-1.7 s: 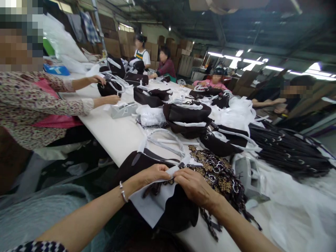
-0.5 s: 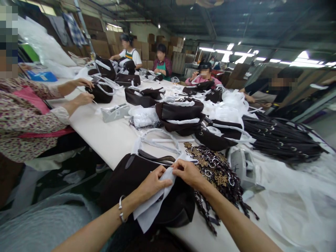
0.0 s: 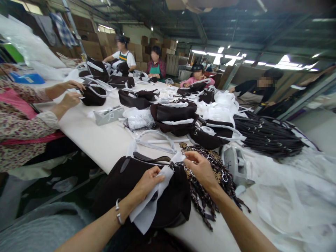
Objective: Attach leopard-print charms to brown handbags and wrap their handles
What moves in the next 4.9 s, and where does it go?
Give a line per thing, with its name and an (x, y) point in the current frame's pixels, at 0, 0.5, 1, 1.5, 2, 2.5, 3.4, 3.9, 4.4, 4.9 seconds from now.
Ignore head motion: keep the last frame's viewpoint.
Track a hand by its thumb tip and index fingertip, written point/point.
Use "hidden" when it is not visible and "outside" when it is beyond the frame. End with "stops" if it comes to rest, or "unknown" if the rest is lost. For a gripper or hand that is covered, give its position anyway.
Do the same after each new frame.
dark brown handbag: (144, 193) (144, 186) (144, 187) (144, 193) (143, 193) (144, 191) (142, 194) (139, 187) (135, 181) (147, 197)
white wrapping sheet: (152, 198) (157, 189) (156, 191) (149, 197) (148, 196) (150, 201) (143, 196) (143, 201) (143, 207) (144, 210)
piece of clear tape: hidden hidden (253, 186) (207, 177) (163, 168) hidden hidden hidden hidden hidden
right hand: (186, 161)/(185, 156) (252, 174)/(253, 181) (257, 184)/(255, 188) unknown

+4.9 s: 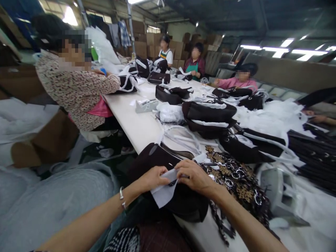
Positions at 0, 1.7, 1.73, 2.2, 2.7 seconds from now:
white wrapping sheet: (165, 190) (170, 180) (170, 180) (170, 180) (172, 181)
piece of clear tape: hidden hidden hidden (304, 217) (287, 222)
right hand: (178, 181)/(178, 182) (320, 226)/(315, 233) (315, 222)/(310, 229) (312, 210)/(309, 210) (274, 213)/(271, 212)

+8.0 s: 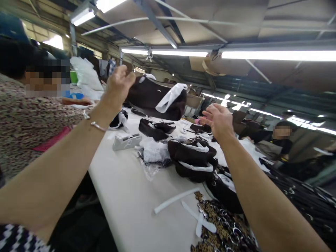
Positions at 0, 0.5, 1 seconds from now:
dark brown handbag: (155, 98) (151, 121) (151, 121)
left hand: (128, 72)/(129, 71) (165, 226)/(171, 208) (202, 239)/(208, 230)
right hand: (208, 105)/(209, 102) outside/(199, 232) outside/(209, 236)

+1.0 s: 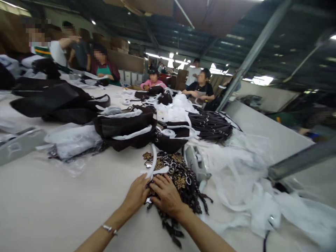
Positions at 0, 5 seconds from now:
left hand: (147, 189)/(152, 179) (114, 123)/(107, 109)

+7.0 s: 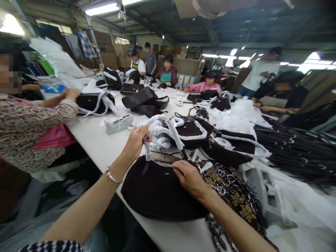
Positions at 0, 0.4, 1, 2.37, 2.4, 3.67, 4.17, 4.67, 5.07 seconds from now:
dark brown handbag: (164, 189) (160, 189) (158, 184) (178, 201) (177, 194) (167, 205) (168, 205) (164, 208) (160, 210)
white-wrapped coiled strap: (163, 142) (162, 141) (152, 142) (158, 163) (158, 163) hidden hidden hidden hidden
left hand: (149, 124)/(147, 132) (149, 172)/(149, 180) (135, 142)/(136, 150) unknown
right hand: (175, 168)/(170, 166) (161, 148)/(158, 144) (158, 154)/(151, 148) (159, 179)/(159, 177) (159, 180)/(160, 178) (165, 170)/(166, 171) (204, 186)/(200, 183) (200, 206)/(202, 190) (198, 209)/(198, 197)

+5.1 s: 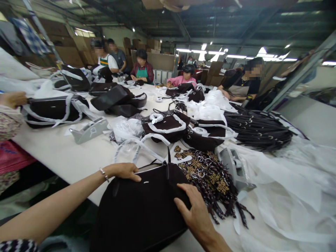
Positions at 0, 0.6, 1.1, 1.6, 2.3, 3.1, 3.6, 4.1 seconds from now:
dark brown handbag: (143, 209) (137, 209) (145, 209) (140, 210) (139, 226) (138, 234) stops
leopard-print charm: hidden hidden hidden hidden (237, 171) (224, 198) (223, 203) (222, 203)
left hand: (141, 179)/(133, 180) (159, 162)/(156, 163) (169, 166)/(168, 160) (167, 166)/(166, 162) (178, 176)/(176, 173) (223, 199)/(222, 190) (221, 204)/(220, 195) (219, 205)/(219, 195)
right hand: (180, 196)/(179, 185) (173, 200)/(168, 198) (184, 197)/(180, 192) (221, 186)/(212, 173) (236, 167)/(236, 169) (236, 179)/(236, 180) (236, 181)/(237, 182) (237, 185)/(235, 184)

